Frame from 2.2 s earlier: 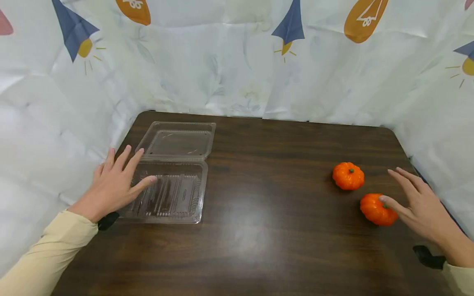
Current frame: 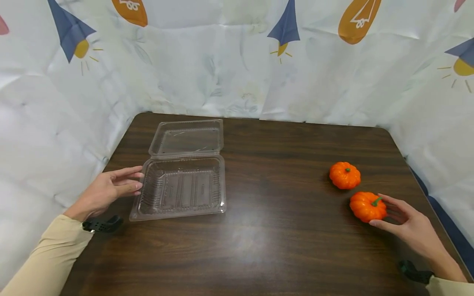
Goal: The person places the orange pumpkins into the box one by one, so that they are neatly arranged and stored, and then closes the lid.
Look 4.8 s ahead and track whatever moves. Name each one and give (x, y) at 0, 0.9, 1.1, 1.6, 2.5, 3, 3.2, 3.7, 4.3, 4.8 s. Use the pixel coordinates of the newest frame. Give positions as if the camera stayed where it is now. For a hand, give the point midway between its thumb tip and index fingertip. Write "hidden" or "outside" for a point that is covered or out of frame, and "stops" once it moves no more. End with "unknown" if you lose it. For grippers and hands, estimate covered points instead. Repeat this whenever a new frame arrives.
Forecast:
clear plastic clamshell box: (184, 170) (207, 169) (210, 171) (224, 171) (246, 170) (254, 170) (256, 170) (264, 169) (270, 169) (269, 168)
orange pumpkin with long stem: (368, 207) (365, 203) (366, 198) (360, 187) (317, 166) (287, 167) (277, 170) (261, 175) (254, 182) (251, 185)
left hand: (132, 178) (156, 174) (161, 174) (175, 173) (200, 171) (209, 171) (210, 171) (218, 170) (224, 170) (224, 170)
right hand: (371, 208) (371, 207) (372, 202) (364, 191) (320, 170) (289, 171) (278, 174) (262, 177) (253, 183) (249, 186)

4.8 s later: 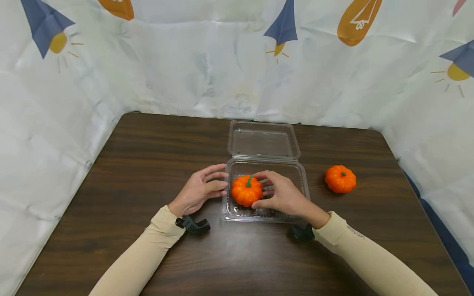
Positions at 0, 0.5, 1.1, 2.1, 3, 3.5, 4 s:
right hand: (245, 192) (245, 193) (274, 178) (340, 162) (346, 177) (343, 181) (347, 177)

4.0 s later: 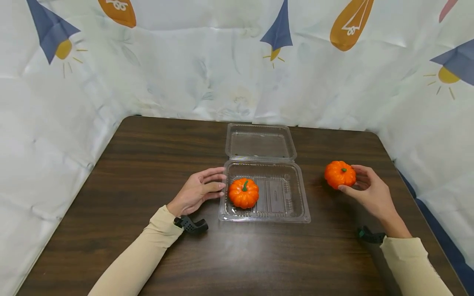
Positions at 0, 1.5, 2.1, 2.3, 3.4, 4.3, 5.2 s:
orange pumpkin with short stem: (340, 175) (322, 164) (306, 168) (300, 171) (275, 188) (274, 193) (274, 194)
right hand: (342, 178) (325, 166) (308, 171) (302, 174) (275, 191) (272, 194) (284, 187)

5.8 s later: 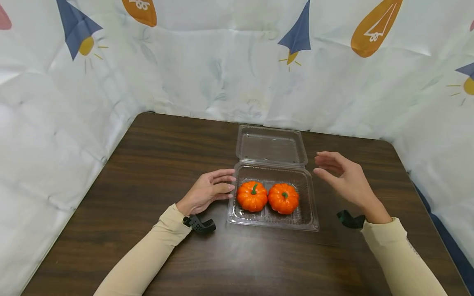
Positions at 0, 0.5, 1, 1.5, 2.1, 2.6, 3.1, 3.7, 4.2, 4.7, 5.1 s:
right hand: (311, 164) (321, 145) (318, 140) (308, 144) (300, 144) (299, 146) (299, 142) (301, 139) (302, 135) (304, 133) (308, 133)

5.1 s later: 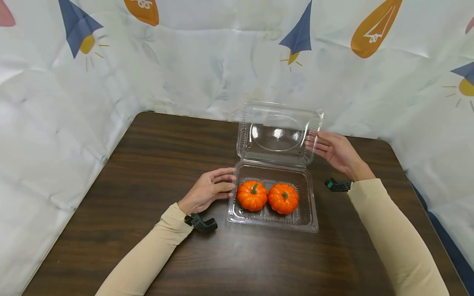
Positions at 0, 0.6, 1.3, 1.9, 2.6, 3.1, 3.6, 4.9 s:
clear plastic clamshell box: (274, 170) (275, 170) (275, 172) (276, 178) (276, 184) (276, 190) stops
left hand: (227, 179) (226, 178) (227, 179) (227, 178) (227, 180) (226, 181) (226, 183) (225, 193)
right hand: (308, 133) (310, 133) (317, 132) (316, 137) (316, 153) (311, 167) (309, 178) (304, 200)

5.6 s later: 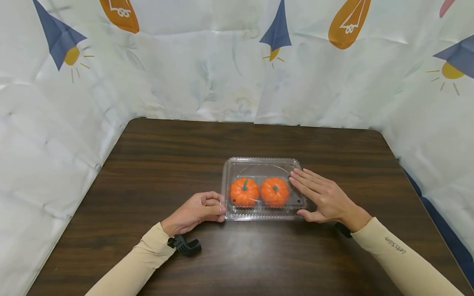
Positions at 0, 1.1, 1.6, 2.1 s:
left hand: (217, 210) (218, 220) stops
right hand: (288, 198) (309, 194) (300, 212) (296, 223)

